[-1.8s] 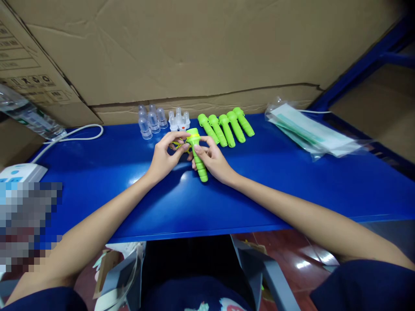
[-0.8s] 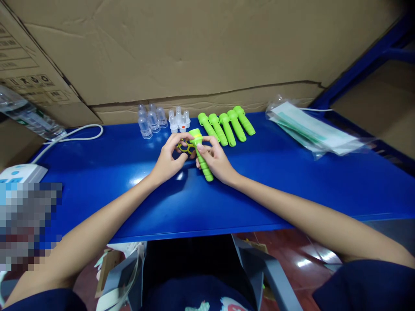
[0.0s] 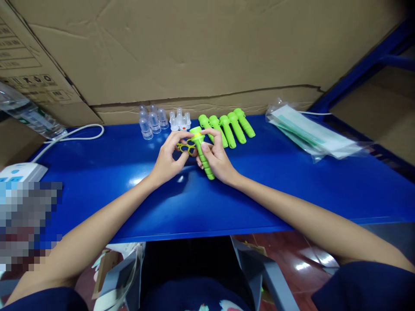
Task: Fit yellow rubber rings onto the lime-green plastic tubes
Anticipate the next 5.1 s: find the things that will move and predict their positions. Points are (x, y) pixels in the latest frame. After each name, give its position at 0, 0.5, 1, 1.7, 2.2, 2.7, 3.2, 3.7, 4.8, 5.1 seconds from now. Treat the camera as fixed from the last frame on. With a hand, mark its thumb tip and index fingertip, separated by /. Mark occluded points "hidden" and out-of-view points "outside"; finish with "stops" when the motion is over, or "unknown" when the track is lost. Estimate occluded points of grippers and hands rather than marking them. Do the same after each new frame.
lime-green plastic tube: (203, 154) (203, 155) (203, 155) (206, 155) (205, 154) (207, 155) (208, 155) (208, 157) (203, 147) (206, 134)
right hand: (199, 143)/(200, 135) (200, 146)/(201, 138) (202, 141)/(204, 135) (199, 143)/(207, 136) (205, 137)/(204, 135) (208, 135)/(206, 135) (207, 136)/(205, 137) (206, 135)/(204, 140) (199, 147)/(197, 125) (200, 148)/(204, 115)

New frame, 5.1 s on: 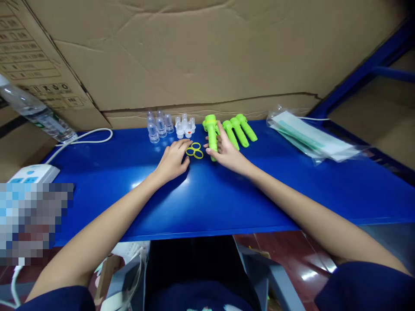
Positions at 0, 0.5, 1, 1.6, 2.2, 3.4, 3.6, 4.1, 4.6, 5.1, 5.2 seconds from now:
lime-green plastic tube: (212, 137) (207, 137) (203, 141) (208, 130) stops
lime-green plastic tube: (212, 131) (212, 131) (212, 131) (212, 131) (212, 131) (217, 136) (219, 143) (217, 144) (202, 146) stops
yellow rubber ring: hidden hidden hidden hidden (201, 152) (197, 143) (190, 140) (184, 140) (173, 131) (186, 125) (184, 128)
left hand: (187, 157)/(194, 142) (192, 161)/(196, 158) (193, 159)/(194, 161) (192, 153)/(193, 155) (200, 154)/(198, 157) (193, 148)/(197, 125) (188, 143)/(188, 123) (187, 139)/(179, 125) (180, 131)/(173, 125) (197, 135)/(189, 119) (196, 142)/(187, 123)
right hand: (205, 151)/(209, 120) (207, 147)/(203, 142) (204, 149)/(198, 141) (214, 156)/(206, 147) (208, 148)/(207, 144) (213, 145)/(214, 147) (215, 145)/(216, 144) (214, 150)/(215, 140) (202, 158)/(198, 144) (203, 154)/(199, 142) (201, 157)/(198, 145)

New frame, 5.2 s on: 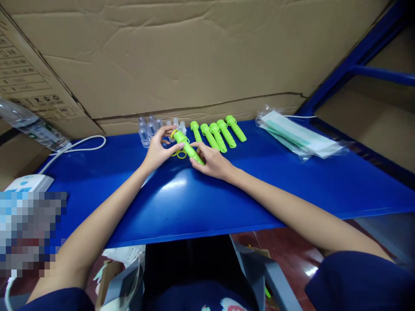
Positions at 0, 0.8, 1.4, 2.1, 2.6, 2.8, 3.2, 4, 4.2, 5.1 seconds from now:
lime-green plastic tube: (189, 149) (196, 165) (197, 164) (197, 164) (197, 165) (198, 165) (197, 163) stops
yellow rubber ring: (174, 133) (185, 143) stops
left hand: (186, 146)/(177, 128) (193, 157)/(186, 136) (193, 155)/(184, 137) (193, 156)/(181, 137) (190, 155)/(186, 136) (190, 155)/(189, 141) stops
right hand: (192, 160)/(188, 149) (184, 166)/(182, 137) (186, 160)/(186, 137) (184, 158)/(191, 143) (184, 160)/(192, 146) (184, 159)/(193, 146) (186, 157)/(186, 140) stops

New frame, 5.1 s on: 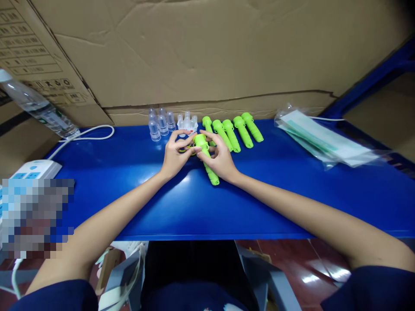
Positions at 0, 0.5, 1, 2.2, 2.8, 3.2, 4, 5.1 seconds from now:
left hand: (201, 149)/(199, 135) (201, 148)/(198, 135) (200, 150)/(199, 136) (197, 143)/(194, 128) (195, 145)/(199, 133) (195, 146)/(201, 138) (195, 146)/(198, 134) (195, 144)/(194, 141)
right hand: (195, 151)/(198, 133) (196, 150)/(198, 134) (195, 152)/(198, 132) (192, 156)/(198, 125) (192, 155)/(198, 130) (193, 154)/(199, 136) (193, 152)/(201, 132) (196, 153)/(205, 138)

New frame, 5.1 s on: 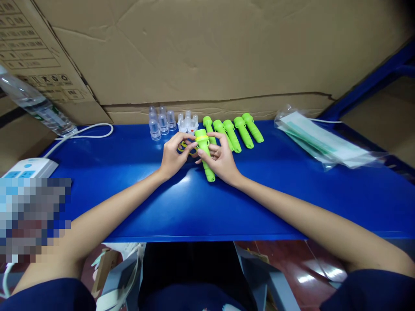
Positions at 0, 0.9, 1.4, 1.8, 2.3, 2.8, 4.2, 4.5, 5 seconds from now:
lime-green plastic tube: (206, 155) (208, 160) (205, 159) (205, 160) (208, 160) (209, 162) (210, 164) (205, 161) (204, 161)
yellow rubber ring: (202, 138) (197, 149) (196, 145) (197, 146) (199, 144) (198, 147) (195, 151) (196, 145) (197, 144)
left hand: (196, 143)/(194, 141) (190, 151)/(188, 152) (189, 145)/(186, 147) (188, 145)/(186, 146) (192, 147)/(192, 146) (189, 151)/(190, 149) (190, 156)/(188, 158) (189, 147)/(187, 150) (190, 146)/(187, 148)
right hand: (197, 152)/(205, 138) (195, 157)/(199, 146) (194, 153)/(198, 143) (194, 153)/(200, 145) (194, 154)/(203, 145) (195, 155)/(202, 146) (196, 159)/(199, 151) (195, 154)/(197, 147) (196, 152)/(197, 146)

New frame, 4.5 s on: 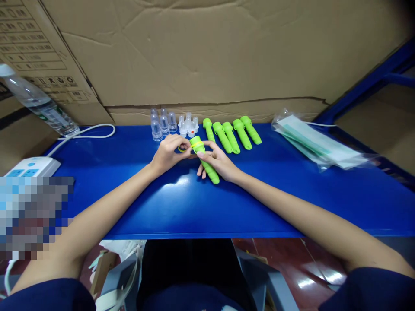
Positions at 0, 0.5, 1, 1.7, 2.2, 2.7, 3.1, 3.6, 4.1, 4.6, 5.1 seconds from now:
right hand: (196, 154)/(198, 147) (197, 152)/(198, 147) (201, 148)/(197, 148) (199, 151)/(199, 152) (197, 148)/(195, 148) (199, 149)/(204, 147) (199, 147)/(198, 149) (198, 149)/(197, 153) (199, 146)/(198, 152) (200, 146)/(197, 153) (192, 156)/(202, 142)

